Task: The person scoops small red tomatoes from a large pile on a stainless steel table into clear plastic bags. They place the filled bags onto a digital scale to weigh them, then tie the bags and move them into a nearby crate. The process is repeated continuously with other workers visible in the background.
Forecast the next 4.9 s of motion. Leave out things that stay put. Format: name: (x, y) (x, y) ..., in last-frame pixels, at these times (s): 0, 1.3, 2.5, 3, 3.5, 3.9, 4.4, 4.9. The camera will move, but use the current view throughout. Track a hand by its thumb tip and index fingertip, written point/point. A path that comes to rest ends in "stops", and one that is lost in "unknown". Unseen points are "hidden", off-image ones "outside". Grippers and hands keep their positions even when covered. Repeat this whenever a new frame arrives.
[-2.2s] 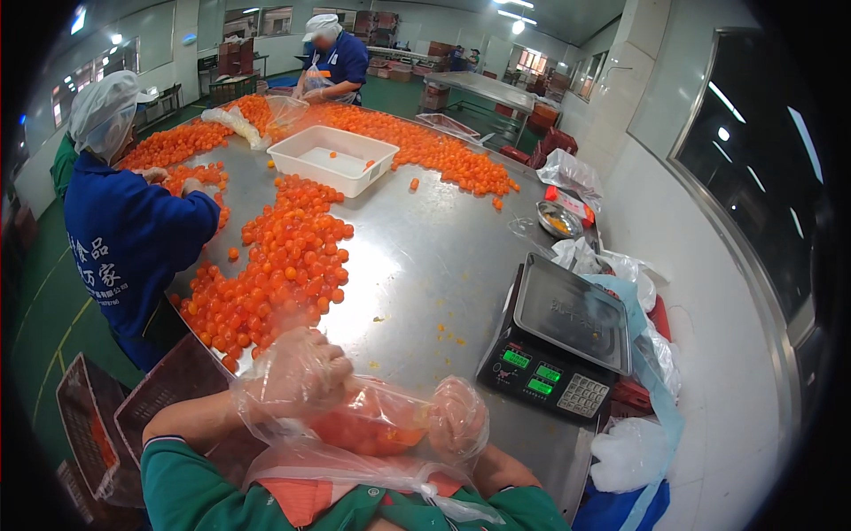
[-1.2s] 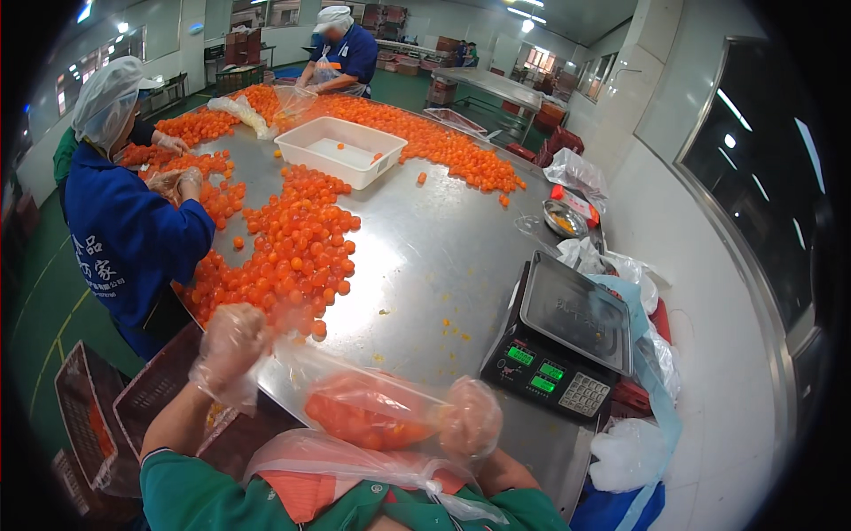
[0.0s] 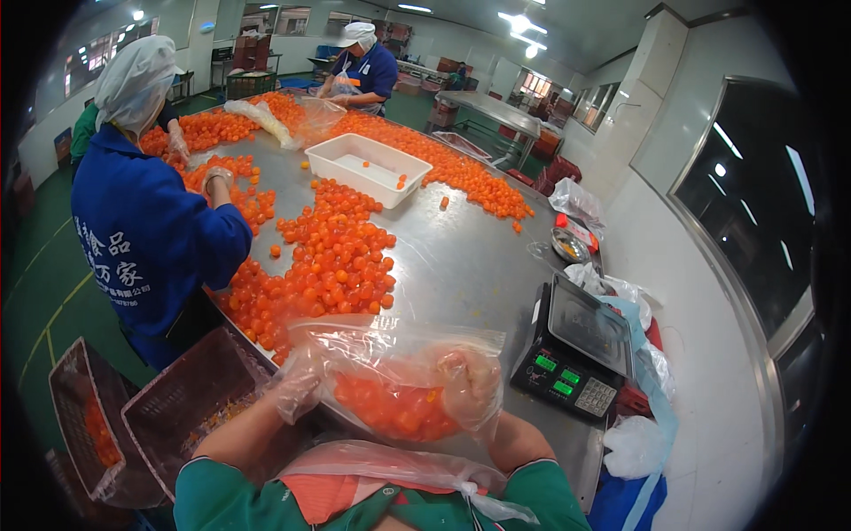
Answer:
filled clear plastic bag of tomatoes: (395, 392) outside hidden hidden hidden hidden hidden hidden
left hand: (339, 359)/(349, 362) outside unknown
right hand: (442, 358)/(428, 357) outside unknown

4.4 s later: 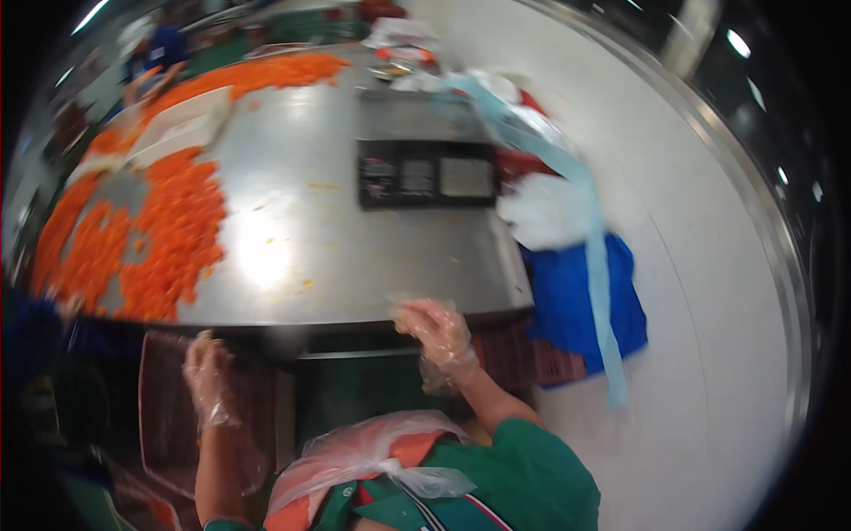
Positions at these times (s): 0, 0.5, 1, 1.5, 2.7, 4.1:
clear plastic zip bag: hidden hidden hidden hidden (496, 167) (261, 241)
left hand: (211, 341)/(209, 334) (207, 283)/(211, 274) (218, 291)/(217, 295) (218, 289)/(217, 296) (211, 291)/(214, 289) (243, 251)/(255, 259)
right hand: (409, 319)/(404, 306) (499, 255)/(499, 247) (546, 219)/(565, 210) (567, 213)/(581, 212) (560, 122)/(559, 110) (494, 210)/(493, 200)

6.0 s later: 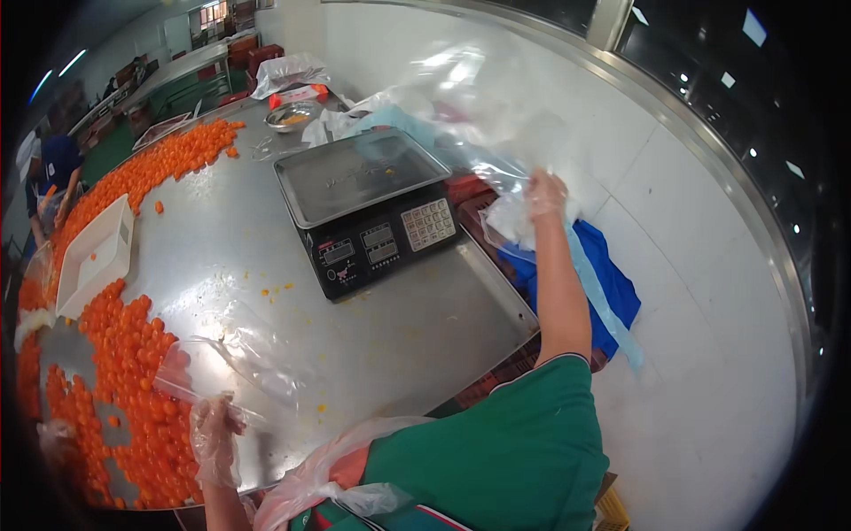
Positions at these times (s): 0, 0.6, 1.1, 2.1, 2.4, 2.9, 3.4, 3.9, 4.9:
clear plastic zip bag: (239, 372) (249, 399) (233, 393) (248, 374) (203, 286) (258, 274) (291, 276) stops
empty clear plastic zip bag: (489, 173) (517, 224) stops
left hand: (215, 399)/(222, 397) (234, 413)/(241, 408) (250, 397)/(256, 404) (236, 404)/(244, 415) (153, 368)/(168, 385) (208, 355)/(213, 354) (197, 479)/(223, 476) (167, 451)/(183, 422) (150, 445)/(153, 413)
right hand: (522, 170)/(519, 180) (571, 208)/(581, 199) (265, 410)/(241, 388) (264, 368)/(259, 367) (238, 213)/(225, 198) (235, 302)/(219, 294) (181, 346)/(174, 318) (152, 381)/(143, 368) (159, 402)/(142, 378)

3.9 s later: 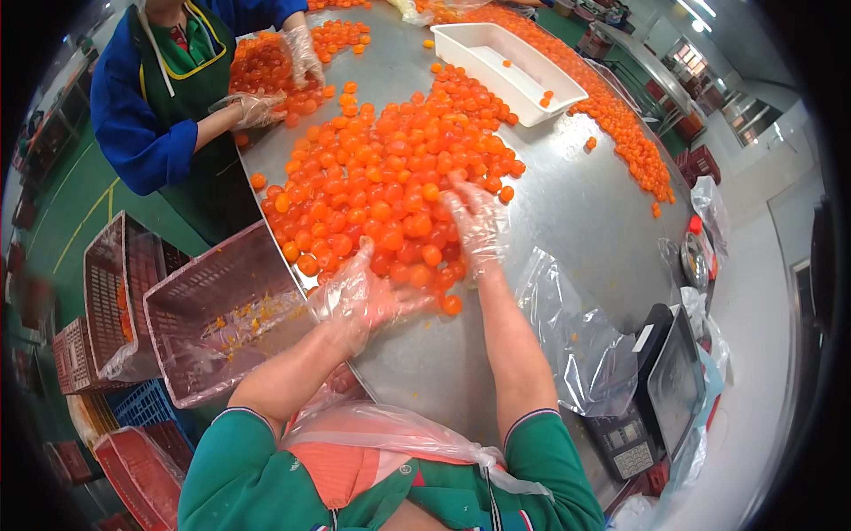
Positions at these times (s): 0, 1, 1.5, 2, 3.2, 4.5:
clear plastic zip bag: (578, 339) (578, 339) (556, 341) (564, 348) stops
handful of small red tomatoes: (412, 263) (395, 251) (384, 244) (434, 272) (545, 337) (540, 336)
handful of small red tomatoes: hidden hidden hidden hidden (431, 260) (393, 254)
left hand: (364, 235)/(404, 247) (369, 217)/(411, 214) (363, 214)/(402, 208) (423, 232)/(467, 237) (570, 284)/(568, 300) (388, 215)/(408, 223)
right hand: (442, 200)/(452, 183) (452, 252)/(473, 218) (500, 320)/(508, 313) (520, 322)/(513, 322) (598, 354)/(598, 347) (396, 230)/(402, 219)

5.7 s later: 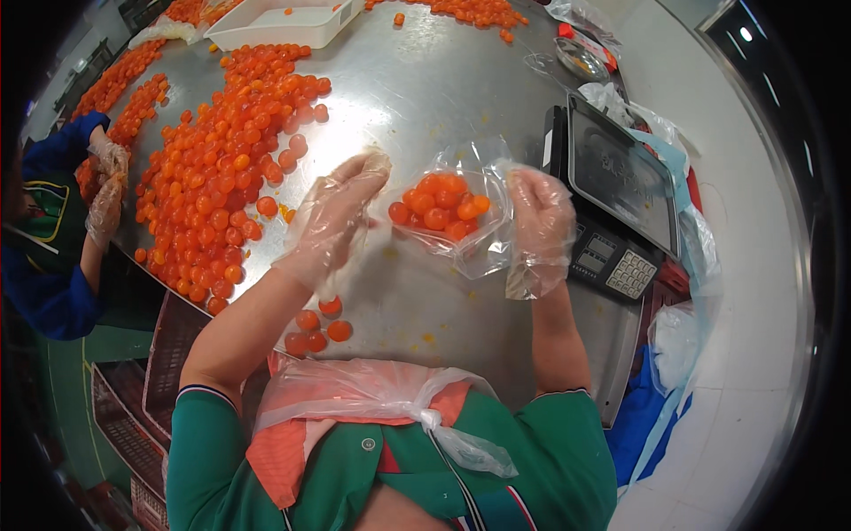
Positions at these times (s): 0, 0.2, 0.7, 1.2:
left hand: (387, 172)/(376, 160) (404, 206)/(390, 200) (370, 186)/(368, 171) (305, 355)/(280, 294)
right hand: (509, 179)/(510, 168) (497, 197)/(504, 193) (509, 196)/(525, 170) (348, 348)/(308, 307)

